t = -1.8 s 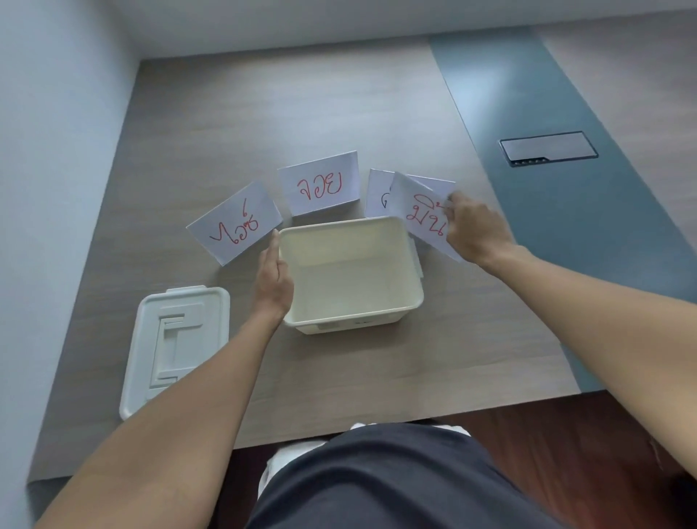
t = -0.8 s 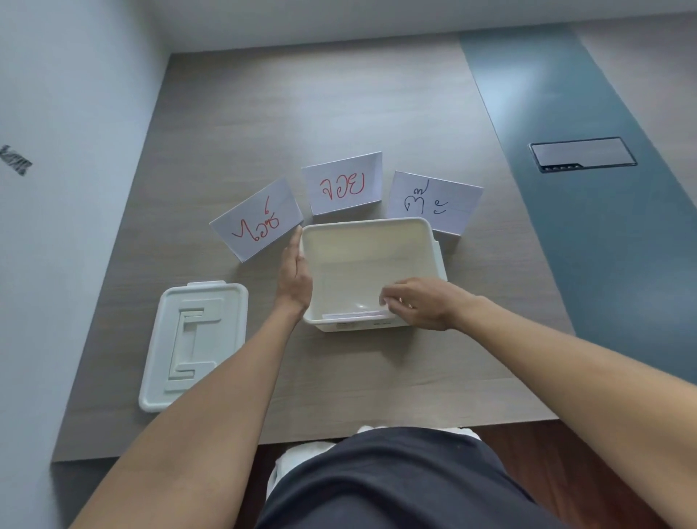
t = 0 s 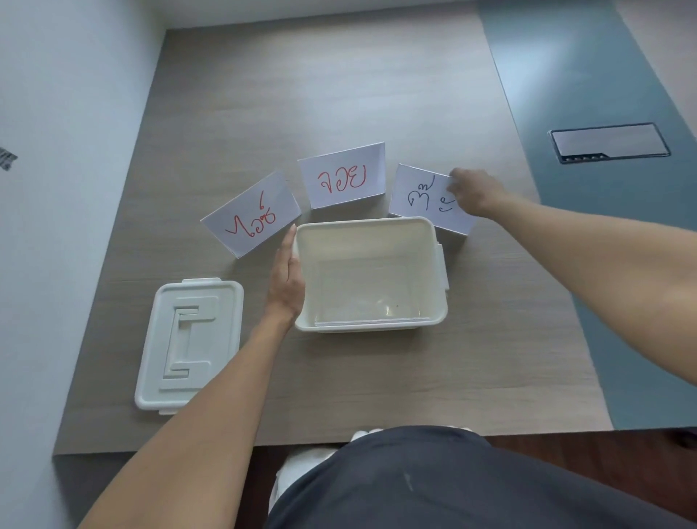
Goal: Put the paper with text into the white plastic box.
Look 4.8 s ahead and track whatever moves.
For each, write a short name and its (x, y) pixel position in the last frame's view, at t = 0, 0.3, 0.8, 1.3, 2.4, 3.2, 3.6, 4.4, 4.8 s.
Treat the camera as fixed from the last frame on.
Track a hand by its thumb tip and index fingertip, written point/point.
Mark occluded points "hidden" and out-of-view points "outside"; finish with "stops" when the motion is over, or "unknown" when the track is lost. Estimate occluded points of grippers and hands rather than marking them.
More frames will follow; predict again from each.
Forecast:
white card with dark text ต๊ะ: (433, 199) (427, 186) (366, 219) (358, 320) (371, 315) (371, 315) hidden hidden hidden
white card with red text จอย: (343, 176) (343, 176) (343, 176) (343, 176) (344, 183) (346, 211) (364, 309) (371, 314) (371, 314)
left hand: (292, 254)/(294, 228) (291, 255)/(293, 227) (291, 254)/(294, 226) (292, 254)/(295, 226) (293, 259)/(294, 229) (292, 257)/(293, 227) (293, 255)/(295, 227) (292, 250)/(299, 226) (229, 204)/(220, 184)
right hand: (456, 187)/(455, 188) (454, 173)/(446, 173) (414, 206)/(397, 194) (388, 310)/(384, 311) (364, 165)/(344, 157) (381, 187)/(355, 175) (398, 308)/(365, 291) (427, 222)/(423, 216) (430, 223)/(421, 236)

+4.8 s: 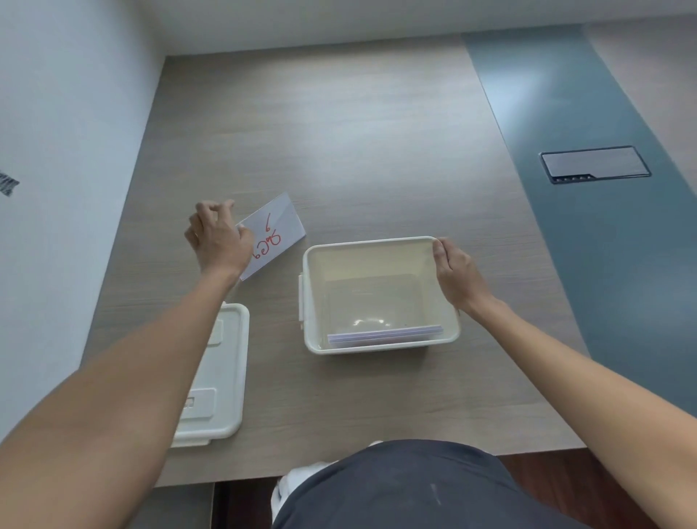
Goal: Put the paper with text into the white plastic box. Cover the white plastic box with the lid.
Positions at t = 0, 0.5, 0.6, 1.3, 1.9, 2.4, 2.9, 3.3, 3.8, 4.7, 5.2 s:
white card with red text ไอซ์: (265, 237) (264, 241) (266, 231) (375, 262) (386, 331) (388, 324) stops
white plastic lid with handle: (209, 373) (209, 373) (209, 373) (209, 373) (209, 373) (209, 373) (209, 373) (209, 373) (194, 376) (192, 318) (305, 251)
left hand: (239, 229)/(228, 209) (239, 230)/(245, 231) (238, 223)/(245, 222) (330, 262)/(343, 248) (363, 332)/(371, 330) (316, 281)/(310, 250) (264, 279)/(239, 256) (134, 342)/(94, 330) (135, 441)/(141, 445) (127, 380)/(130, 386) (222, 268)/(217, 272)
right hand: (439, 245)/(430, 258) (439, 243)/(439, 269) (439, 243)/(441, 269) (439, 243)/(430, 244) (436, 245)/(429, 245) (436, 244)/(431, 243) (381, 229)/(386, 216) (244, 271)/(242, 241) (185, 327)/(204, 305) (230, 258)/(233, 261) (370, 218)/(372, 226)

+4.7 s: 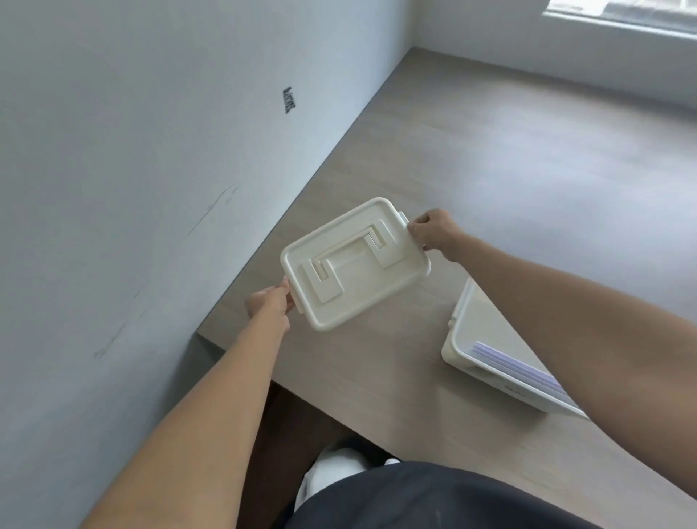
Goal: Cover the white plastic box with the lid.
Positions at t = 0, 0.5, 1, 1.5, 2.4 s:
white plastic lid with handle: (355, 263) (484, 258) (540, 323) (539, 333) (536, 333)
left hand: (293, 282)/(288, 288) (408, 236)/(402, 238) (465, 280)/(460, 278) (468, 286)/(462, 284) (481, 293)/(467, 287)
right hand: (413, 231)/(419, 235) (577, 260)/(570, 268) (641, 347)/(642, 363) (642, 359)/(647, 375) (635, 353)/(629, 357)

